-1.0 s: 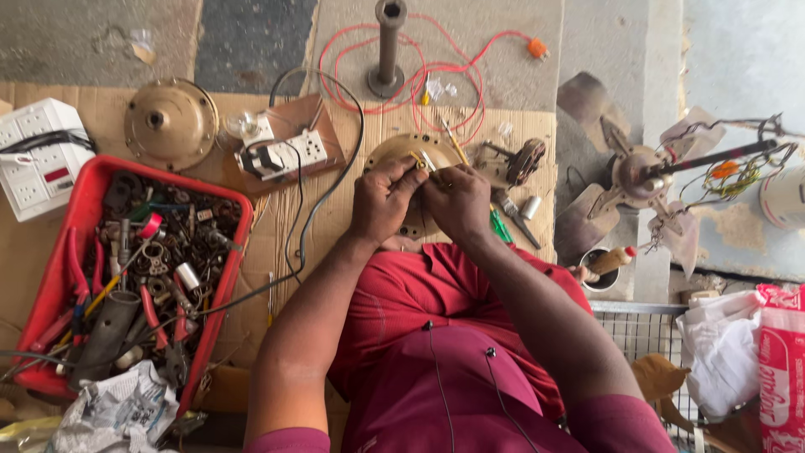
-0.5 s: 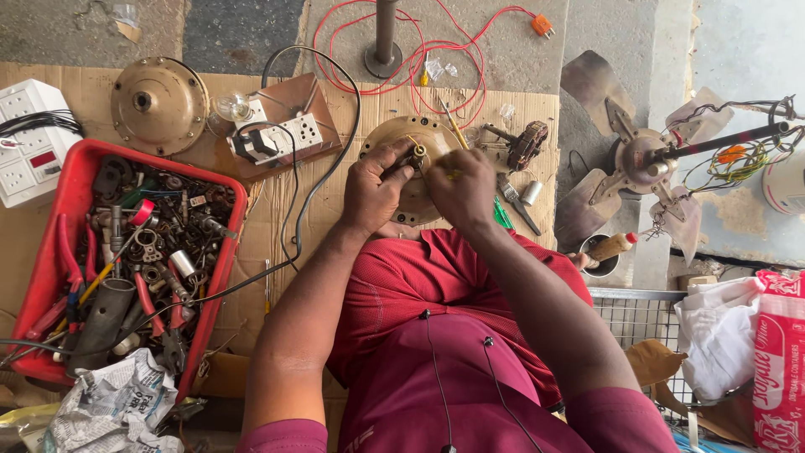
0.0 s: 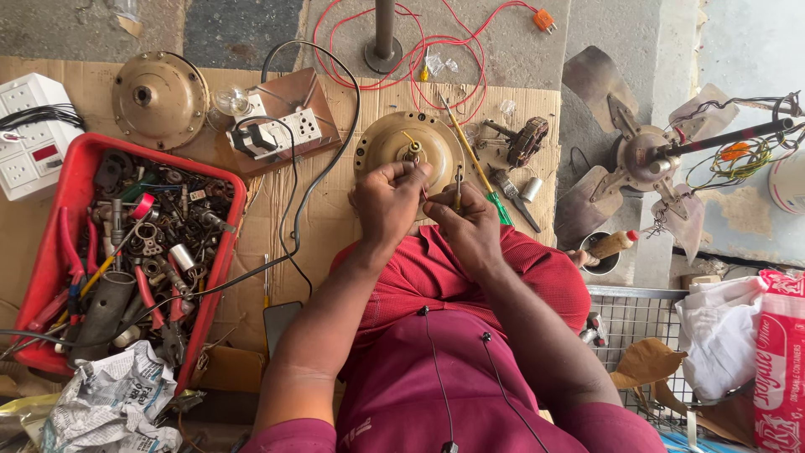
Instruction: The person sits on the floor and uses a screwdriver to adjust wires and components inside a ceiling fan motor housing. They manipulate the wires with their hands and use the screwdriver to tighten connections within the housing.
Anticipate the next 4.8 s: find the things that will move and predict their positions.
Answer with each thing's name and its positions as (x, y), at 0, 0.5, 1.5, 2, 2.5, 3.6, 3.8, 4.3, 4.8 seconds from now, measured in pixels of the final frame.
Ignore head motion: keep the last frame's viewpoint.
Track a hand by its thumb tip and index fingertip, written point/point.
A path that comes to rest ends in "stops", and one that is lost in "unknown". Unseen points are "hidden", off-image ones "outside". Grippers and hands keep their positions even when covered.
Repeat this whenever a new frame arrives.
small yellow-handled screwdriver: (458, 201) (436, 152) (493, 242) (448, 185) (434, 189) (414, 192) (418, 210) (433, 187) (426, 184)
left hand: (421, 167)/(420, 171) (422, 182)/(421, 185) (421, 160)/(413, 141) (416, 166)/(413, 143) (415, 159)/(418, 139) (417, 154)/(415, 140) stops
right hand: (430, 206)/(434, 205) (413, 165)/(419, 157) (465, 226)/(467, 221) (450, 196)/(451, 181) (434, 198)/(435, 186) (417, 193)/(414, 192) (427, 190)/(416, 201) (434, 189)/(427, 193) (428, 186)/(425, 190)

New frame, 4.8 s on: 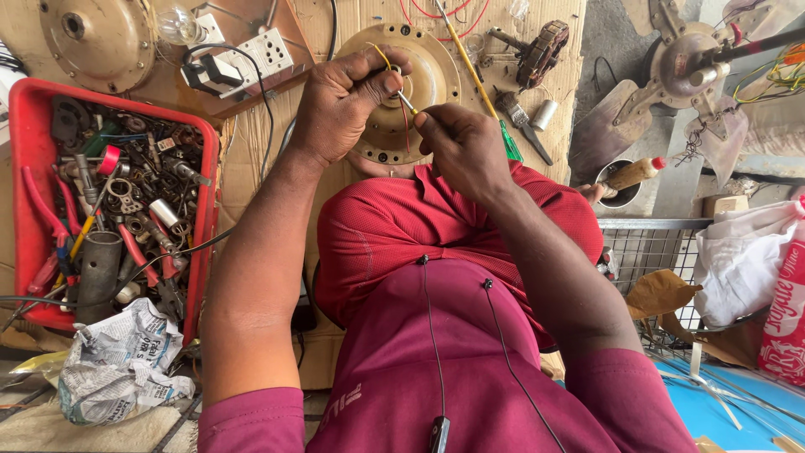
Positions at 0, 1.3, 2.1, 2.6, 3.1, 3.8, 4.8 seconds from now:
small yellow-handled screwdriver: (419, 117) (415, 141) (431, 140) (438, 117) (419, 128) (424, 138) (430, 100)
yellow motor lead wire: (382, 55) (376, 66) (382, 61) (386, 57) (383, 67) hidden (377, 78)
red and black motor lead wires: (406, 123) (406, 123) (423, 57) (406, 121) (406, 121) (410, 92) (421, 70)
left hand: (399, 79)/(405, 63) (402, 83)/(399, 65) (404, 82)/(394, 64) (397, 77)/(402, 60) (404, 84)/(400, 63) (404, 86)/(382, 72) (372, 59)/(364, 46)
right hand: (421, 120)/(418, 124) (426, 114)/(404, 129) (444, 105)/(417, 114) (447, 130)/(447, 108) (417, 138)/(420, 117) (429, 115)/(415, 119) (429, 81)/(438, 85)

